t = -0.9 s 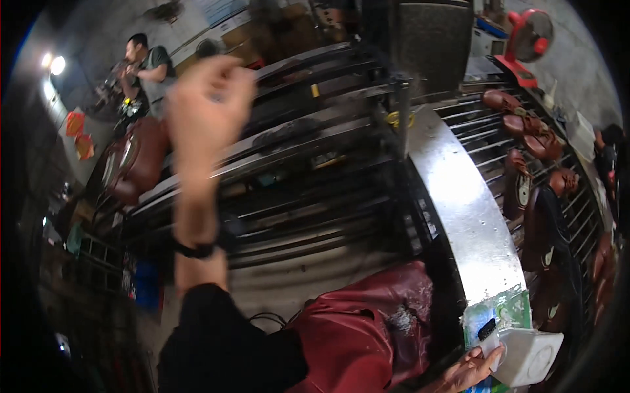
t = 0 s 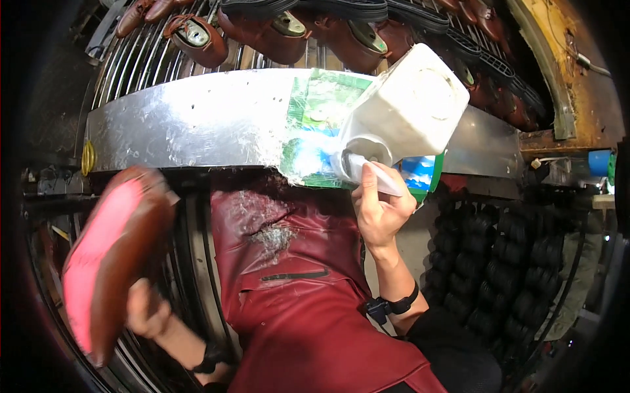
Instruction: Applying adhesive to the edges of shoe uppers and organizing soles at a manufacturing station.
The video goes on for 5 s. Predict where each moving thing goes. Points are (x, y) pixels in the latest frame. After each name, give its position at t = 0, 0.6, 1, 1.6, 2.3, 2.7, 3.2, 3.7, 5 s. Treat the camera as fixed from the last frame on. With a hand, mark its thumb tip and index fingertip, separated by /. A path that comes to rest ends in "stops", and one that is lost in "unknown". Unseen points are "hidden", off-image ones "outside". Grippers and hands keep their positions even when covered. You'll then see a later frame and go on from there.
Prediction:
white-handled glue brush: (376, 175) (285, 173) (282, 192) (299, 265) (310, 154) (389, 175) (352, 164) (298, 280) (303, 181)
brown leather shoe upper with pink bottom: (116, 257) (238, 209) (237, 214) (241, 219) (224, 125) (212, 141) (262, 218) (249, 217) (222, 181)
left hand: (149, 294)/(129, 272) (230, 214)/(224, 205) (229, 210)/(223, 196) (237, 200)/(221, 174) (231, 166)/(214, 100) (198, 180)/(185, 137) (231, 250)/(229, 210) (210, 213)/(228, 182) (185, 168)/(194, 149)
right hand: (364, 170)/(367, 166) (283, 164)/(281, 165) (285, 187)/(284, 190) (305, 270)/(302, 259) (298, 174)/(290, 142) (391, 169)/(390, 164) (383, 152)/(367, 161) (299, 279)/(301, 273) (316, 166)/(305, 163)

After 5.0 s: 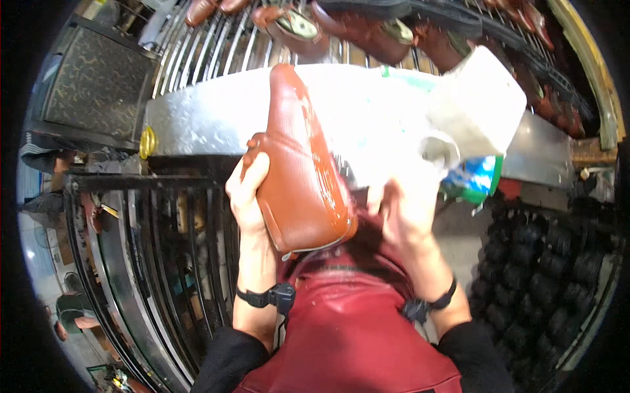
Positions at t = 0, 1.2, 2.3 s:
white-handled glue brush: (379, 174) (409, 174) (432, 173)
brown leather shoe upper with pink bottom: (300, 169) (261, 41) (261, 41)
brown leather shoe upper with pink bottom: hidden outside (304, 209)
left hand: (263, 155)/(271, 138) outside (289, 207)/(286, 201)
right hand: (392, 160)/(380, 157) (432, 165)/(416, 170) (448, 167)/(436, 168)

